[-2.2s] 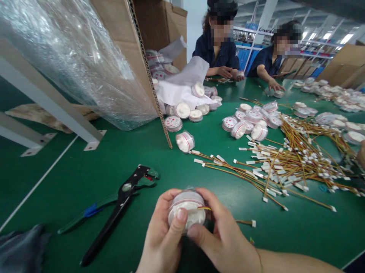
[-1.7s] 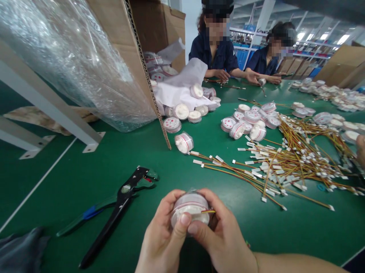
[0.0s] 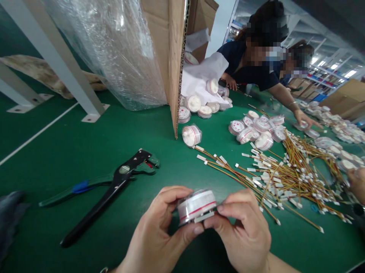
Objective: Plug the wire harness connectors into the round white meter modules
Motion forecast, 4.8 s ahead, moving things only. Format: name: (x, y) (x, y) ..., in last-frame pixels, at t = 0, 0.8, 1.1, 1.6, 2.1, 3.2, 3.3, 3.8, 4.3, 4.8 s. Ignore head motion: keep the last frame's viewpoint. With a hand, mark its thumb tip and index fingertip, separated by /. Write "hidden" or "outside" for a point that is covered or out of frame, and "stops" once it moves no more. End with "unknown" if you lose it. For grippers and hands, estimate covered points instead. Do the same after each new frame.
round white meter module with red stripe: (197, 207) (196, 209) (195, 214) (194, 214) (198, 229) (200, 245) (201, 247) (201, 248) (200, 248) (199, 226)
yellow-red wire harness with white connectors: (220, 209) (222, 207) (235, 192) (230, 195) (231, 191) (221, 198) (220, 198) (219, 199) (216, 199) (223, 190)
left hand: (198, 221)/(188, 197) (189, 222)/(193, 198) (188, 229)/(192, 202) (189, 230)/(190, 204) (192, 248)/(193, 214) (202, 270)/(201, 228) (200, 270)/(202, 225) (199, 272)/(200, 236) unknown
right hand: (209, 216)/(220, 215) (205, 227)/(205, 185) (204, 233)/(199, 199) (202, 250)/(199, 198) (207, 255)/(202, 207) (215, 272)/(203, 221) outside/(202, 222) (218, 272)/(201, 223) outside/(201, 221) (216, 271)/(205, 203)

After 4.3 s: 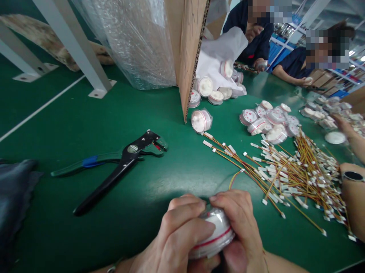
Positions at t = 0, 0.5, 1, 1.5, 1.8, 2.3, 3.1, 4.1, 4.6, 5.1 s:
round white meter module with red stripe: (212, 234) (209, 210) (209, 211) (210, 216) (211, 214) (208, 213) (204, 205) hidden hidden (210, 199)
yellow-red wire harness with white connectors: (230, 186) (236, 177) (235, 177) (237, 180) (236, 180) (235, 178) (241, 201) (248, 163) (259, 153) (257, 173)
right hand: (235, 264)/(212, 206) (230, 259)/(217, 188) (198, 260)/(217, 190) (212, 264)/(217, 193) (221, 243)/(217, 192) (220, 240)/(215, 190) (222, 213)/(222, 221) (239, 182)/(231, 167) outside (211, 241)/(216, 174)

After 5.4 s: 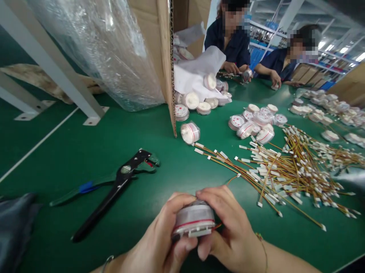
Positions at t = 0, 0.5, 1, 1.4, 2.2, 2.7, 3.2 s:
round white meter module with red stripe: (194, 220) (194, 231) (194, 238) (194, 236) (196, 242) (195, 242) (196, 225)
yellow-red wire harness with white connectors: (226, 185) (217, 188) (214, 192) (213, 190) (213, 192) (212, 194) (217, 184)
left hand: (192, 243)/(195, 204) (193, 261)/(193, 213) (195, 269)/(194, 220) (196, 271)/(193, 217) outside/(197, 222) outside/(197, 221) outside/(196, 209)
right hand: (198, 260)/(197, 197) (199, 271)/(193, 213) outside/(196, 215) outside/(193, 211) (197, 270)/(196, 214) (199, 272)/(198, 216) (194, 271)/(196, 202)

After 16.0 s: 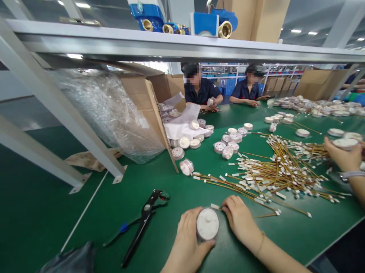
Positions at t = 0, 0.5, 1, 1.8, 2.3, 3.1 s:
round white meter module with red stripe: (208, 224) (205, 211) (211, 199) (228, 209) stops
yellow-red wire harness with white connectors: (245, 215) (253, 216) (246, 232) (249, 223) (249, 223) (248, 219)
left hand: (208, 242)/(204, 210) (217, 230)/(197, 199) (211, 199)/(199, 189) (238, 224)/(219, 198) (239, 224)/(222, 200) (237, 231)/(218, 205)
right hand: (225, 208)/(223, 212) (233, 203)/(232, 208) (229, 221)/(226, 221) (247, 226)/(244, 224) (246, 224)/(245, 227) (244, 223)/(245, 214)

